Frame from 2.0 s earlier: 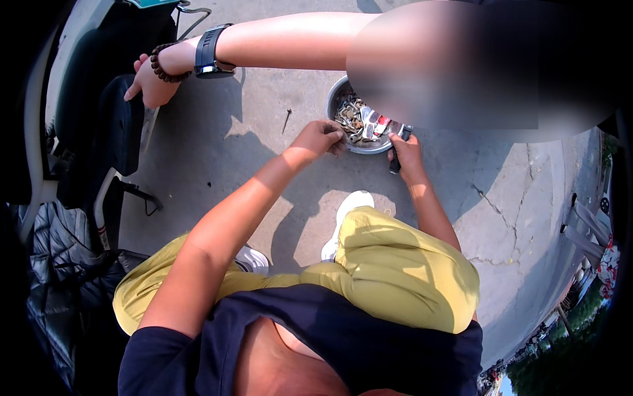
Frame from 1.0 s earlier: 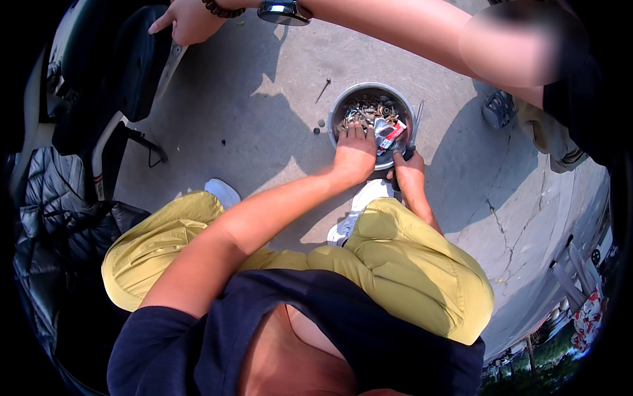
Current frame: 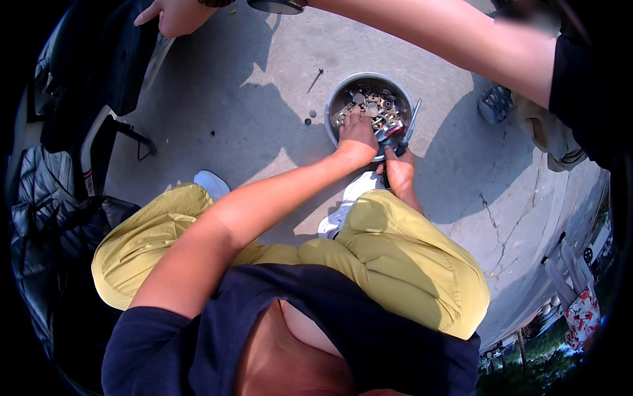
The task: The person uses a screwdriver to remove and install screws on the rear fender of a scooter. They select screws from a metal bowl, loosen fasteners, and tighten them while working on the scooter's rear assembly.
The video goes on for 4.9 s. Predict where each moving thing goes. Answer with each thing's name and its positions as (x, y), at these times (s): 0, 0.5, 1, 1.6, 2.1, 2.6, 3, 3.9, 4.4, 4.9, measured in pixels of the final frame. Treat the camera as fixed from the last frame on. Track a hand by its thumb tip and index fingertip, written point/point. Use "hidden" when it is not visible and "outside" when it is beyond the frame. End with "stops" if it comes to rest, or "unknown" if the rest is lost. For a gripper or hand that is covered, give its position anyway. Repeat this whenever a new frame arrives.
metal bowl of screws: (369, 116) (373, 115) (373, 116) (372, 125) stops
black-handled screwdriver: (405, 142) (404, 144) (422, 120) (407, 154) (411, 146) (408, 154) (407, 158) (419, 132) (371, 162) (371, 166)
red and white glue tube: (392, 130) (393, 133) (387, 135) hidden hidden (352, 147) (352, 147) (352, 147) (352, 147) (356, 143)
left hand: (369, 136)/(367, 116) (375, 159)/(385, 137) (374, 141)/(361, 112) (385, 170)/(385, 148) (370, 137)/(365, 121) (388, 169)/(392, 147) (375, 164)/(381, 156) (338, 135)/(333, 135) (338, 137)/(336, 134) (338, 136)/(340, 129)
right hand: (386, 146)/(383, 146) (393, 143)/(389, 151) (406, 125)/(408, 132) (393, 153)/(389, 156) (396, 149)/(391, 156) (394, 157)/(387, 157) (390, 161)/(386, 168) (412, 148)/(415, 140) (379, 173)/(383, 162) (386, 182)/(386, 173)

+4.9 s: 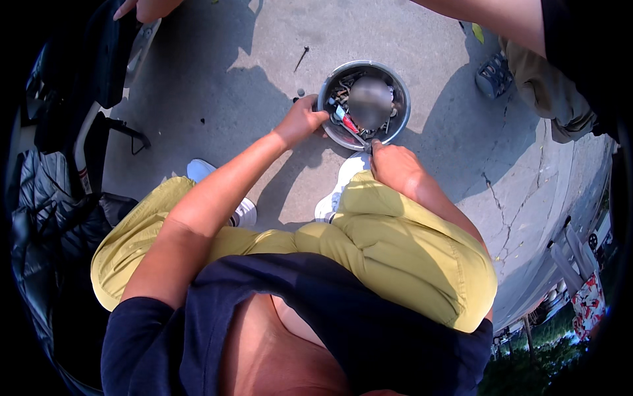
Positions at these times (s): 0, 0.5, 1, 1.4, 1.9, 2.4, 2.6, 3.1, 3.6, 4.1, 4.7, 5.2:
black-handled screwdriver: (364, 144) (394, 108) (386, 110) (370, 121) (382, 129) (386, 128) (387, 129) (384, 119) (327, 110) (307, 97) (244, 80) (212, 78)
small dark screw: hidden hidden hidden hidden hidden hidden hidden (327, 83) (282, 73) (265, 69) (219, 53) hidden
red and white glue tube: (347, 121) (379, 82) stops
left hand: (328, 115)/(330, 108) (327, 113)/(329, 103) (326, 110)/(328, 101) (323, 103)/(323, 89) (343, 104)/(338, 102) (343, 103)/(339, 104) (345, 102)/(342, 100) (316, 81)/(318, 76) (273, 69)/(280, 67) (257, 68)/(264, 67) (215, 55)/(219, 54) (185, 33)/(195, 25)
right hand: (381, 159)/(381, 151) (403, 125)/(408, 118) (395, 127)/(400, 123) (378, 133)/(383, 127) (385, 141)/(391, 130) (391, 141)/(394, 131) (390, 142)/(394, 131) (387, 136)/(383, 120) (338, 131)/(337, 109) (320, 115)/(315, 89) (243, 78)/(248, 89) (208, 85)/(215, 74)

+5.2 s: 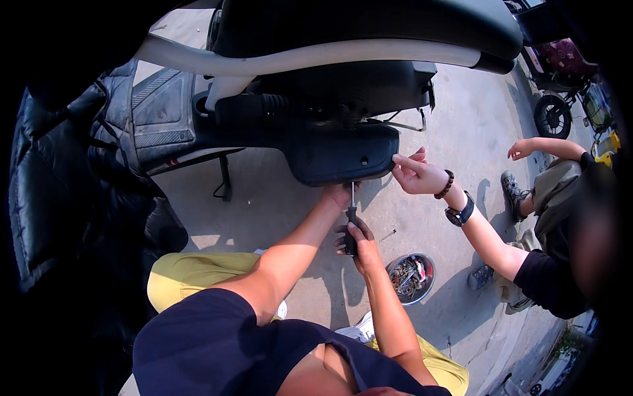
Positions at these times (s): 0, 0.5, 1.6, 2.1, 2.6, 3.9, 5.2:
black-handled screwdriver: (352, 218) (371, 204) (356, 198) (352, 200) (356, 198) (359, 199) (347, 193)
left hand: (345, 161)/(351, 160) (343, 144)/(353, 142) (317, 143)/(327, 140) (319, 140)/(328, 137) (322, 138)/(331, 135) (325, 144)/(335, 140) (403, 105)/(397, 106)
right hand: (352, 223)/(350, 214) (364, 214)/(373, 200) (347, 193)/(354, 184) (344, 195)/(352, 186) (349, 192)/(355, 184) (366, 198)/(356, 196) (359, 196)/(351, 193)

